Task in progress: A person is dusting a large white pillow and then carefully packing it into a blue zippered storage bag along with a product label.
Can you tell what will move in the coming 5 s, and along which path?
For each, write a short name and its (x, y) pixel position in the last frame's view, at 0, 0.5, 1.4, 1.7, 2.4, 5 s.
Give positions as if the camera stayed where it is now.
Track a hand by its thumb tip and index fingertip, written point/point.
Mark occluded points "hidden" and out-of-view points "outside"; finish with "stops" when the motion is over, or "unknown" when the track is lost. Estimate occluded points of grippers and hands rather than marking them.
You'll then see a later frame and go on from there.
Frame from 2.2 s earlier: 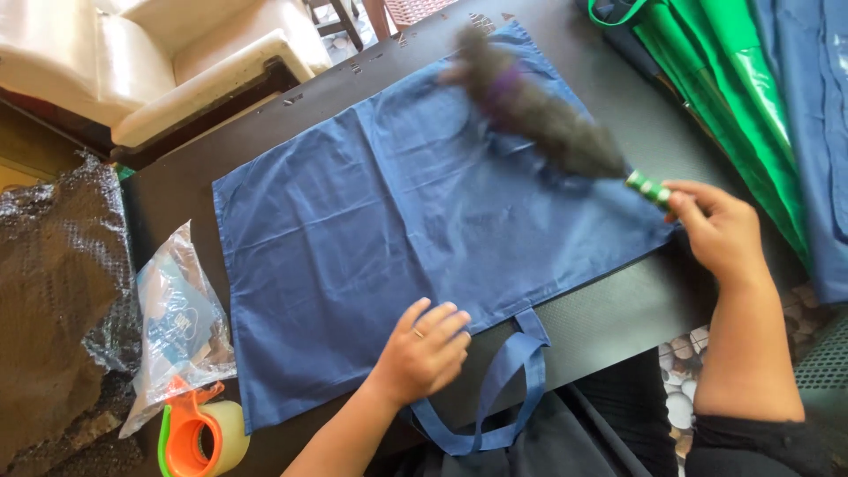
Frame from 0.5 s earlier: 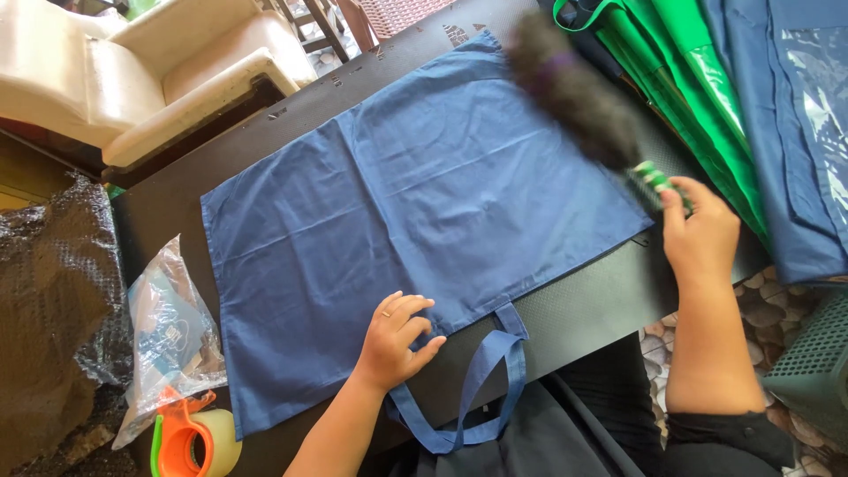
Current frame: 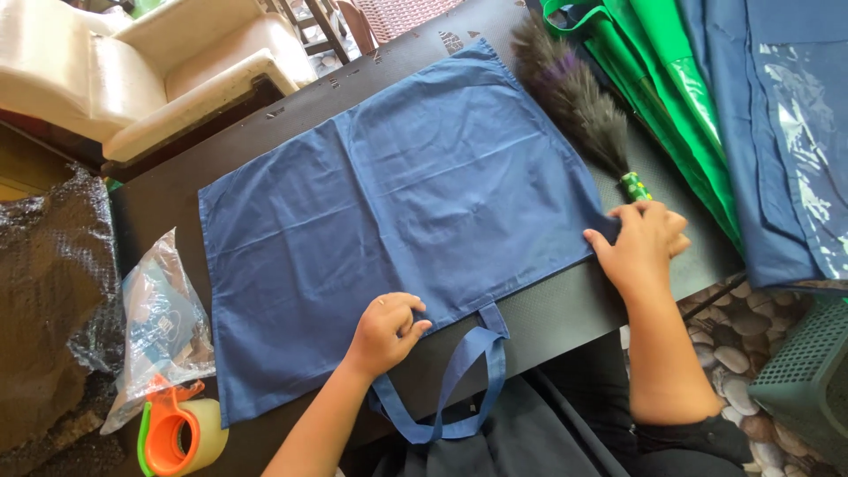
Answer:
blue zippered storage bag: (391, 225) (391, 246) (306, 291) (318, 272) (356, 247) (404, 327)
left hand: (429, 321)/(400, 337) (452, 220)/(447, 213) (86, 433)/(92, 368) (191, 349)/(192, 326) (265, 370)/(250, 361) outside
right hand: (592, 235)/(615, 219) (429, 285)/(447, 212) (361, 440)/(334, 337) (400, 338)/(387, 329) (530, 190)/(549, 162) (66, 397)/(44, 382)

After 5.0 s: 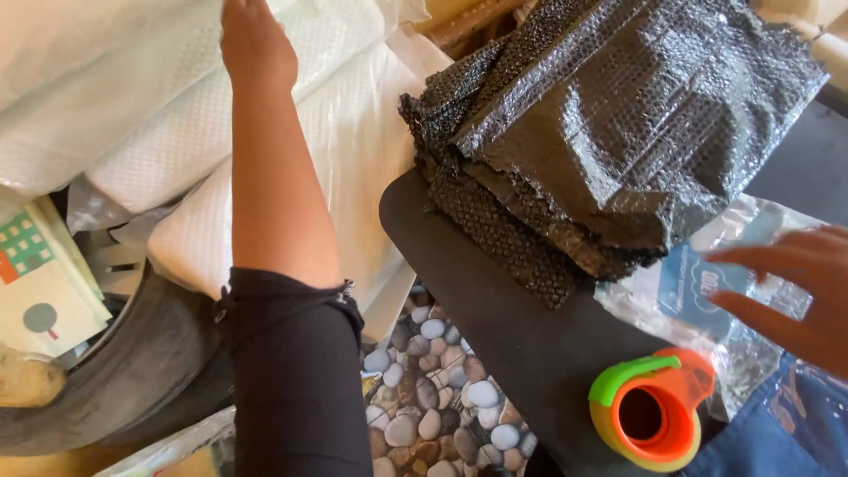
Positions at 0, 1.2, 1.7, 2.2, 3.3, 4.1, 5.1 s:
white pillow in clear plastic wrap: (146, 66) (566, 204) outside outside outside stops
left hand: (265, 26)/outside (221, 257)/(246, 176) outside outside outside/(806, 364) (844, 398)/(837, 357) outside

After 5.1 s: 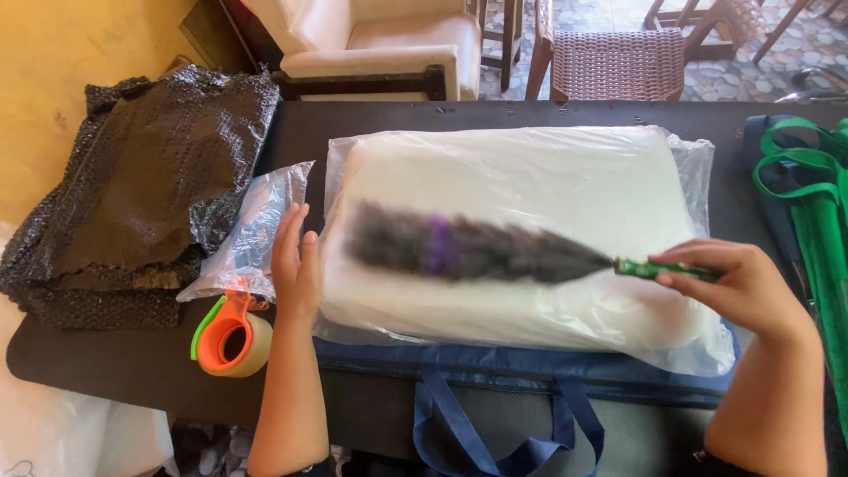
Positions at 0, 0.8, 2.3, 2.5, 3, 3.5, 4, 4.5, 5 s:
black feather duster with green handle: (530, 254) (590, 225) (669, 213) (616, 283) (625, 261) (685, 199) (733, 223) (740, 238) (740, 238)
white pillow in clear plastic wrap: (517, 219) (517, 219) (517, 219) (517, 219) (517, 219) (517, 219) (517, 219) (518, 238) (525, 282)
left hand: (310, 233)/(308, 208) (387, 232)/(369, 205) (385, 235)/(370, 208) (385, 236)/(370, 209) (385, 235)/(370, 209) (385, 233)/(370, 209) (365, 239)/(347, 212) (315, 272)/(322, 266) (163, 362)/(196, 250)
right hand: (658, 278)/(653, 258) (695, 286)/(710, 271) (786, 297)/(793, 291) (758, 316)/(762, 303) (766, 308)/(769, 298) (792, 287)/(794, 283) (762, 302)/(770, 297) (692, 313)/(690, 293) unknown

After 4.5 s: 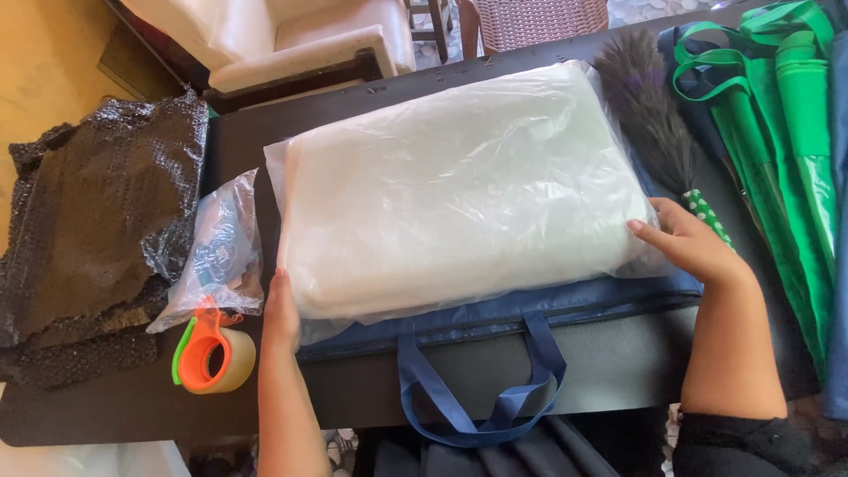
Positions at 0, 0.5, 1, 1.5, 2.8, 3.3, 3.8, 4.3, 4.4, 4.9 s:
black feather duster with green handle: (662, 143) (662, 143) (662, 143) (662, 143) (413, 116) (451, 98) (436, 107) (509, 148) (548, 89) (496, 158)
white pillow in clear plastic wrap: (461, 192) (459, 225) (417, 120) (458, 179) stops
left hand: (275, 271)/(285, 266) (114, 376)/(131, 267) (300, 242)/(256, 227) (259, 249)/(255, 240) (328, 227)/(294, 202) (328, 228)/(294, 203) (328, 227)/(295, 205) (325, 234)/(292, 208) stops

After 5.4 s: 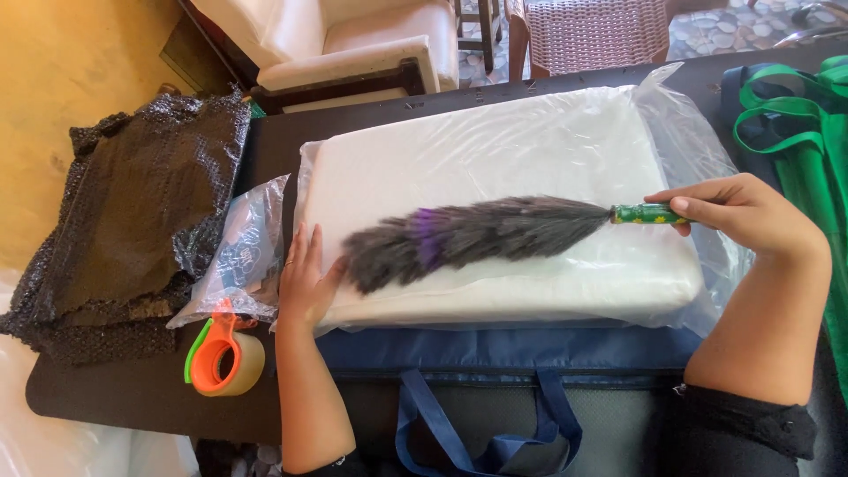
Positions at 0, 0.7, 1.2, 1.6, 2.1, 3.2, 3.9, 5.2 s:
black feather duster with green handle: (517, 229) (608, 235) (620, 235) (737, 147) (702, 157) (670, 142) (817, 40) (642, 145)
white pillow in clear plastic wrap: (497, 205) (497, 205) (497, 205) (497, 205) (497, 205) (484, 228) (523, 294) (521, 182)
left hand: (345, 256)/(318, 224) (344, 262)/(318, 230) (343, 264)/(317, 231) (345, 264)/(318, 231) (343, 264)/(317, 232) (274, 285)/(293, 269) (349, 286)/(329, 239) (432, 277)/(388, 259)
right hand: (676, 199)/(654, 196) (788, 242)/(758, 239) (811, 275)/(783, 259) (846, 236)/(835, 221) (826, 233)/(814, 225) (717, 252)/(695, 244) (816, 166)/(791, 178) (672, 288)/(682, 273)

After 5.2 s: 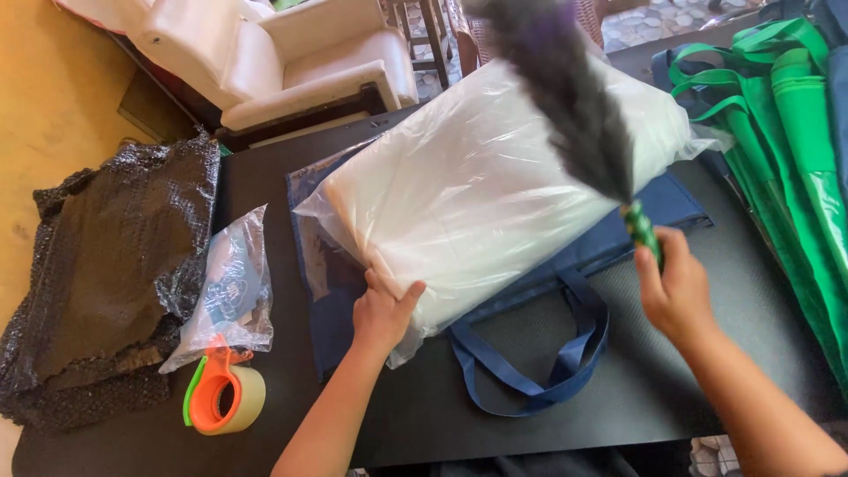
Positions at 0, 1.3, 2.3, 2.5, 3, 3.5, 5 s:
black feather duster with green handle: (594, 133) (645, 255) (683, 225) (738, 208) (685, 158) (671, 160) (541, 42)
white pillow in clear plastic wrap: (490, 179) (490, 180) (455, 193) (454, 190) (461, 193) (461, 193) (480, 201)
left hand: (421, 281)/(375, 273) (413, 282)/(381, 271) (301, 265)/(289, 255) (298, 267)/(282, 251) (395, 275)/(374, 242) (397, 275)/(372, 244) (319, 271)/(309, 261)
right hand: (643, 255)/(649, 241) (722, 399)/(722, 361) (747, 360)/(757, 323) (753, 351)/(768, 311) (720, 279)/(724, 242) (700, 257)/(707, 226) (570, 65)/(567, 62)

